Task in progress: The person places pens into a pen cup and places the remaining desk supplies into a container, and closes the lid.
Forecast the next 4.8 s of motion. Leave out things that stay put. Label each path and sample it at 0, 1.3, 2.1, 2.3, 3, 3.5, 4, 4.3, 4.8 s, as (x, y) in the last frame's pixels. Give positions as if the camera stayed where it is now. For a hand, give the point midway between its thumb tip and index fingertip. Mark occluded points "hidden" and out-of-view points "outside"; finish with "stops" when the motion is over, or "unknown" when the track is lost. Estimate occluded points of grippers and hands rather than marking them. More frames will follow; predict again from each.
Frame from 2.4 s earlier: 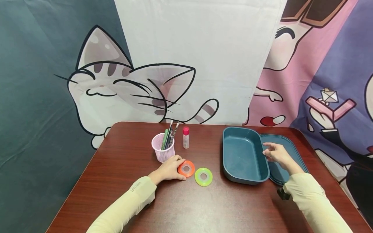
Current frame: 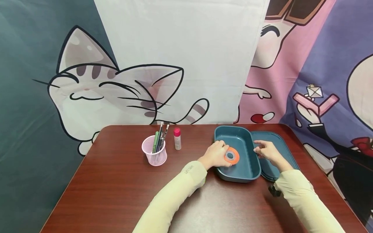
green tape roll: (197, 178) (197, 178) (197, 178) (197, 178) (197, 178) (197, 176) (201, 158) (205, 150) (217, 142)
left hand: (230, 157) (221, 149) (199, 172) (197, 178) (196, 179) (195, 178) (199, 160) (204, 152) (216, 144)

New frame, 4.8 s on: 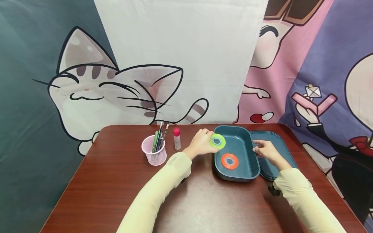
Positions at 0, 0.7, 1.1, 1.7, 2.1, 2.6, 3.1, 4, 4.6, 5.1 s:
green tape roll: (217, 141) (225, 142) (223, 144) (224, 146) stops
glue bottle with red cap: (177, 138) (177, 138) (177, 138) (177, 138) (177, 138) (177, 138) (177, 138) (182, 136) (201, 132) (221, 140)
left hand: (216, 143) (224, 143) (223, 145) (223, 143) (221, 136) (195, 129) (180, 130) (180, 129) (200, 126) (222, 132)

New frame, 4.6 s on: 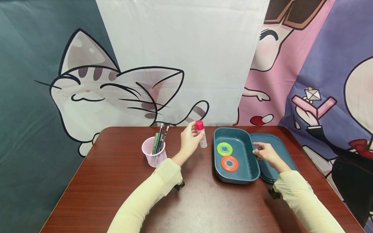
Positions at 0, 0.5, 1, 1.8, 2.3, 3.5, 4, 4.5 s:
glue bottle with red cap: (202, 134) (221, 142) (229, 155) (234, 165) (240, 173) (236, 175) stops
left hand: (200, 128) (223, 134) (234, 148) (239, 163) (243, 173) (234, 151) (215, 144) (216, 147)
right hand: (253, 148) (254, 148) (254, 148) (254, 148) (254, 148) (277, 149) (292, 158) (300, 167)

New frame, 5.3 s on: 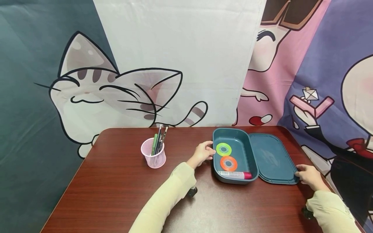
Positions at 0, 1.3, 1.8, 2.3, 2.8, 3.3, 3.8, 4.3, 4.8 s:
teal container lid: (272, 159) hidden (276, 140) (269, 141) (262, 143) (253, 144) (243, 146) (238, 148) (237, 150)

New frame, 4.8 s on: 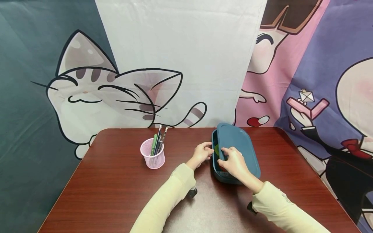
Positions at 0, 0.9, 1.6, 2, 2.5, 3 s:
left hand: (213, 147) (217, 139) (217, 142) (216, 142) (213, 144) (212, 145)
right hand: (219, 155) (217, 158) (247, 148) (249, 147) (247, 146) (246, 145)

